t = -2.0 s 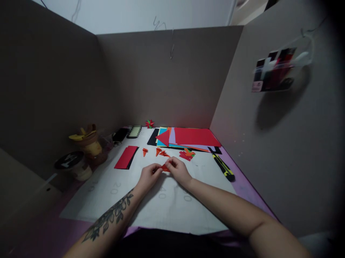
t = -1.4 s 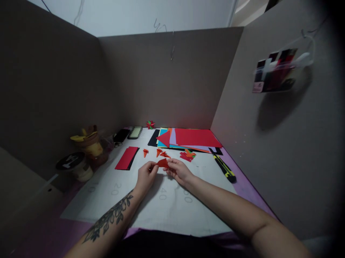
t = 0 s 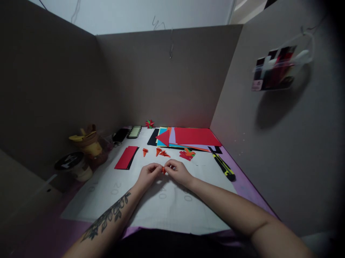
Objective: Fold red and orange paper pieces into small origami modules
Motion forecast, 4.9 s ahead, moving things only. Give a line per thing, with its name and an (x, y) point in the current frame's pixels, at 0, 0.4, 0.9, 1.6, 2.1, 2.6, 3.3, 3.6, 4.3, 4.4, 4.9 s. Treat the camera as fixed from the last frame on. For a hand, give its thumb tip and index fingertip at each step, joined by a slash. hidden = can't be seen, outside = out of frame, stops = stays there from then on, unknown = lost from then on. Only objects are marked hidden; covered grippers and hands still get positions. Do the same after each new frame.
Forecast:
left hand: (162, 167)/(164, 171) (163, 169)/(163, 171) (163, 169)/(164, 172) (159, 167)/(160, 170) (161, 167)/(161, 171) (163, 171)/(161, 169) (163, 169)/(162, 172) (157, 165)/(157, 168) (159, 168)/(155, 173) (157, 166)/(152, 172) (162, 168)/(162, 173)

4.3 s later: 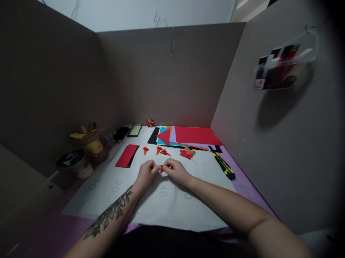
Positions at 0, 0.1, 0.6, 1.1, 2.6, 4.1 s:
orange folded paper piece: (162, 168) (162, 168) (161, 166) (173, 151) stops
left hand: (160, 166)/(155, 171) (158, 164)/(153, 170) (162, 166)/(163, 171) (159, 165)/(159, 170) (158, 169)/(159, 172) (125, 155)/(119, 147)
right hand: (164, 167)/(165, 171) (165, 166)/(166, 170) (163, 167)/(165, 168) (176, 149)/(176, 151) (163, 167)/(162, 158) (152, 180)/(150, 168)

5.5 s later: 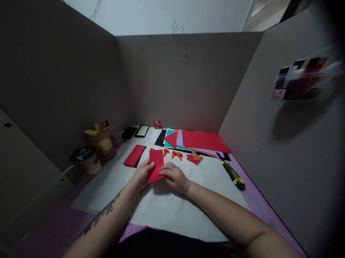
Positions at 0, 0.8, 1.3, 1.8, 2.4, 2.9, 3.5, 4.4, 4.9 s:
red paper strip: (156, 166) (162, 162) (163, 162) (163, 162) (163, 163) stops
right hand: (164, 175)/(158, 176) (167, 162)/(170, 165) (167, 161)/(170, 164) (168, 161)/(170, 165) (168, 161)/(172, 165) (168, 163)/(171, 160) stops

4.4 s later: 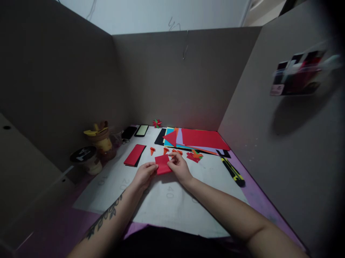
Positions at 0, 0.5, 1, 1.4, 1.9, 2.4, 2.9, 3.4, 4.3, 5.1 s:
red paper strip: (163, 164) (163, 164) (164, 164) (164, 165) (164, 166) (164, 166) (163, 166) (164, 170) stops
right hand: (168, 162)/(169, 156) (168, 162)/(170, 158) (169, 161)/(170, 157) (169, 160)/(172, 156) (169, 160)/(171, 161) (168, 161)/(171, 163) (167, 162)/(170, 163) (165, 165)/(169, 165) (167, 166)/(164, 162) (167, 167)/(163, 163)

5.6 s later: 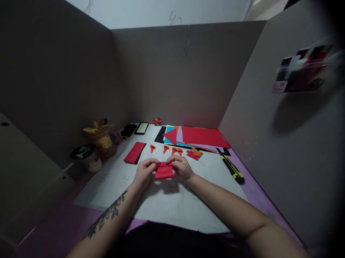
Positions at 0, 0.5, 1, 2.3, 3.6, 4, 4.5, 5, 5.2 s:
red paper strip: (164, 171) (163, 169) (163, 172) (166, 162) (168, 164) (165, 161) (163, 165) (161, 168) (153, 160)
left hand: (157, 165)/(159, 164) (158, 163)/(155, 161) (162, 168)/(164, 168) (161, 163)/(162, 167) (160, 164)/(161, 169) (159, 163)/(160, 164) (161, 167)/(163, 167) (156, 164)/(157, 166) (148, 159)/(150, 161)
right hand: (170, 162)/(167, 164) (167, 163)/(164, 162) (164, 168)/(163, 172) (170, 156)/(170, 159) (170, 157)/(171, 160) (170, 156)/(170, 159) (165, 167)/(164, 167) (164, 166)/(165, 168) (172, 160)/(171, 163)

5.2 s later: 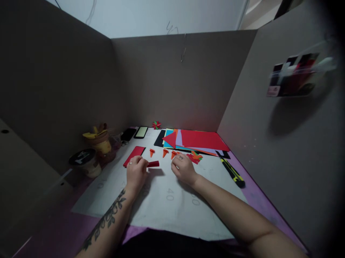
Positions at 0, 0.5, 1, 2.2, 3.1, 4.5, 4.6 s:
red paper strip: (153, 164) (158, 167) (163, 169) (158, 167) (163, 170) stops
yellow and black utility knife: (233, 173) (233, 173) (233, 173) (233, 173) (228, 165) (189, 170) (189, 169)
left hand: (148, 163)/(150, 165) (161, 170)/(162, 171) (154, 166)/(156, 165) (151, 165)/(151, 163) (158, 172)/(160, 172) (158, 173)/(163, 173) (159, 173)/(163, 172)
right hand: (172, 164)/(171, 167) (166, 170)/(164, 171) (168, 167)/(167, 169) (175, 158)/(171, 156) (218, 162)/(220, 159) (196, 172)/(187, 166) (195, 171)/(187, 165)

